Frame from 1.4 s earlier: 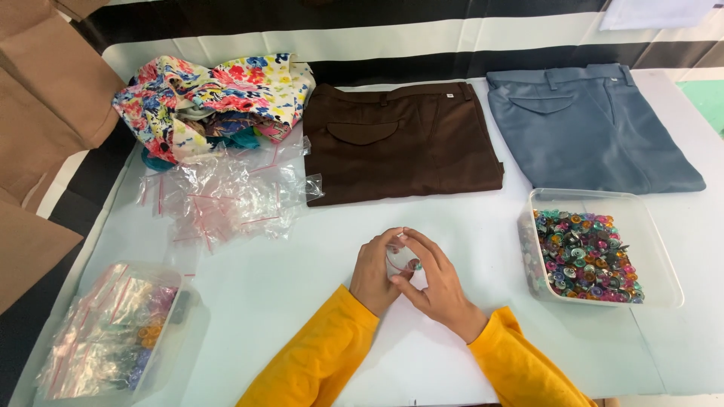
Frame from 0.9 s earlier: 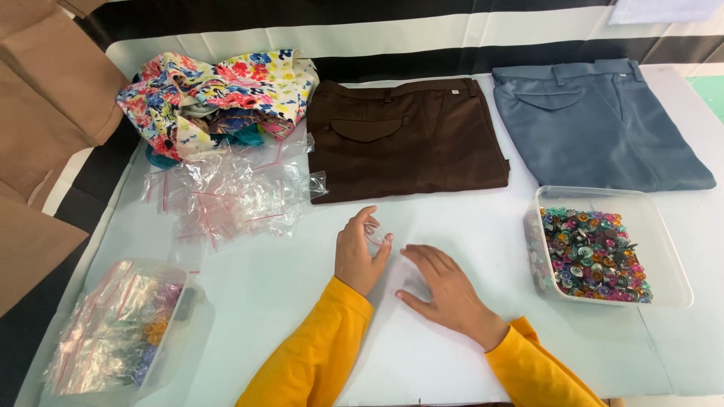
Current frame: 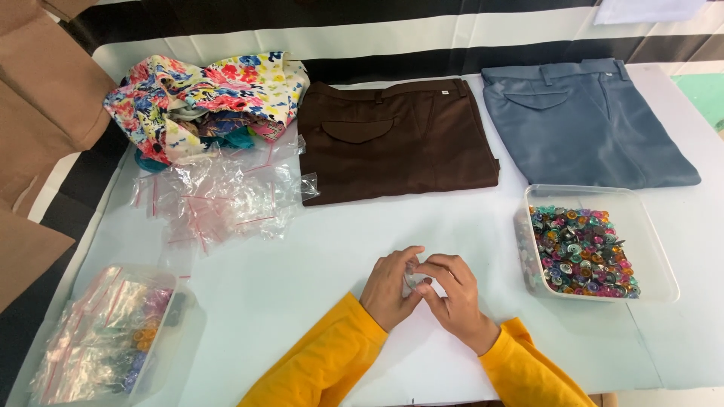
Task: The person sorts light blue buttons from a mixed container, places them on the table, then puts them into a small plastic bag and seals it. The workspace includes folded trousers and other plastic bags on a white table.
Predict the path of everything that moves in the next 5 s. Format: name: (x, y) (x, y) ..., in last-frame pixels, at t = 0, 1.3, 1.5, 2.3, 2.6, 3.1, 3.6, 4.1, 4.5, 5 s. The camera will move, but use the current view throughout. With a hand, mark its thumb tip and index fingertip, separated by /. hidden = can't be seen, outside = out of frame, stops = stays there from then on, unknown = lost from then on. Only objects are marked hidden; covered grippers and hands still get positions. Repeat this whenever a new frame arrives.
small zip bag of light blue buttons: (412, 279) (436, 245) (428, 238) (427, 238) (426, 243) (425, 239) (418, 240) (420, 246) stops
left hand: (428, 281)/(424, 251) (417, 269)/(420, 263) (414, 266)/(416, 256) (418, 267)/(418, 265) (421, 272)/(417, 268) (418, 267)/(417, 268) (415, 266)/(413, 262) (416, 271)/(413, 267) (427, 278)/(420, 263) (422, 277)/(415, 257)
right hand: (422, 287)/(416, 270) (438, 246)/(435, 240) (427, 251)/(421, 247) (425, 262)/(421, 251) (431, 266)/(425, 255) (426, 262)/(424, 250) (433, 256)/(426, 250) (431, 260)/(427, 258) (430, 261)/(424, 254) (425, 261)/(420, 258)

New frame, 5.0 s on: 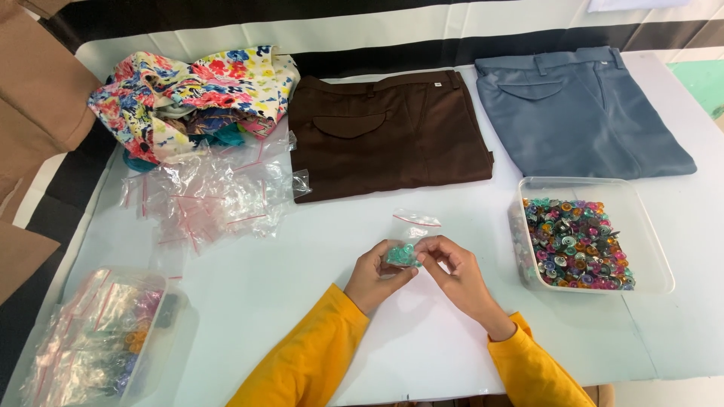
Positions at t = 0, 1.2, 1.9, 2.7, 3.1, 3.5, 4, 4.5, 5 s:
small zip bag of light blue buttons: (408, 242) (426, 254) (422, 255) (421, 246) (416, 246) (415, 251) (419, 250) (422, 257) (430, 254)
left hand: (415, 272)/(408, 252) (407, 266)/(411, 256) (414, 271)/(409, 270) (414, 262)/(414, 258) (417, 272)/(413, 259) (412, 276)/(408, 262) (413, 265)/(408, 258) (422, 280)/(414, 265) (417, 269)/(413, 259)
right hand: (418, 256)/(413, 253) (420, 258)/(415, 249) (415, 254)/(418, 252) (427, 251)/(428, 244) (422, 257)/(422, 240) (415, 259)/(417, 242) (420, 258)/(420, 245) (410, 258)/(406, 255) (417, 253)/(413, 257)

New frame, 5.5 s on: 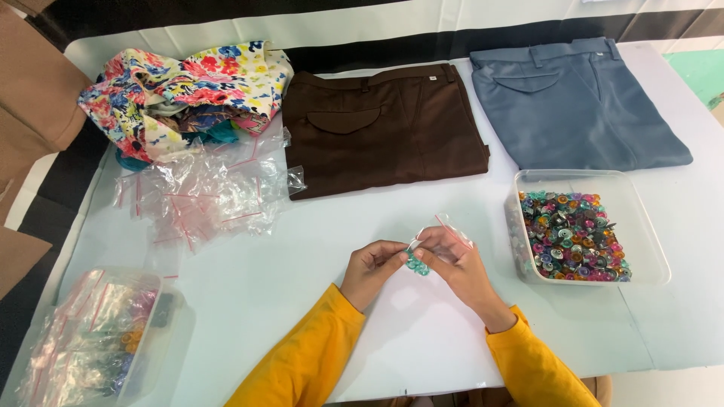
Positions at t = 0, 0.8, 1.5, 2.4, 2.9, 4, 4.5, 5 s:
small zip bag of light blue buttons: (428, 249) (415, 235) (408, 238) (411, 251) (406, 259) (408, 271) (411, 275) (415, 280)
right hand: (414, 252)/(415, 241) (428, 239)/(421, 230) (416, 252)/(416, 236) (424, 242)/(416, 240) (417, 244)/(409, 248) (417, 244)/(415, 253) (410, 250)/(409, 255) (411, 253)/(408, 256)

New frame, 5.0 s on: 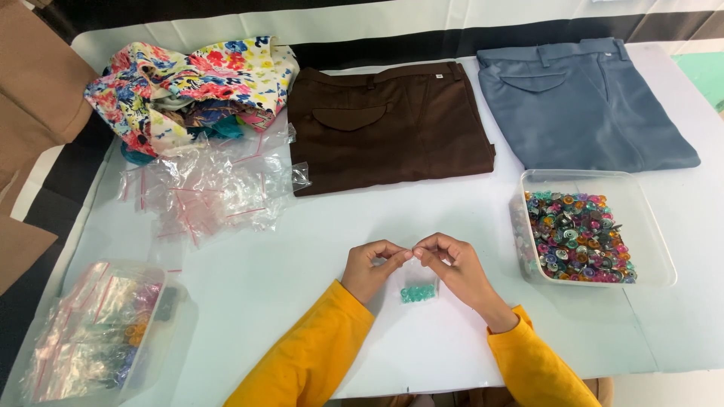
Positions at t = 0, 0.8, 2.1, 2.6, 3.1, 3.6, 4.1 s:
small zip bag of light blue buttons: (419, 278) (418, 273) (370, 291) (228, 266) (215, 270) (216, 286) (212, 308)
clear tub of filled button bags: (104, 328) (104, 328) (104, 328) (108, 335) (184, 303) (200, 302) (199, 300)
left hand: (410, 253)/(410, 255) (405, 251)/(405, 253) (356, 278)/(352, 276) (177, 310)/(175, 303) (251, 316)/(245, 301) (207, 308)/(191, 284) (187, 311)/(187, 302)
right hand: (415, 252)/(412, 254) (418, 250)/(411, 249) (367, 272)/(358, 272) (230, 250)/(221, 249) (222, 256)/(210, 250) (220, 278)/(205, 271) (211, 295)/(195, 288)

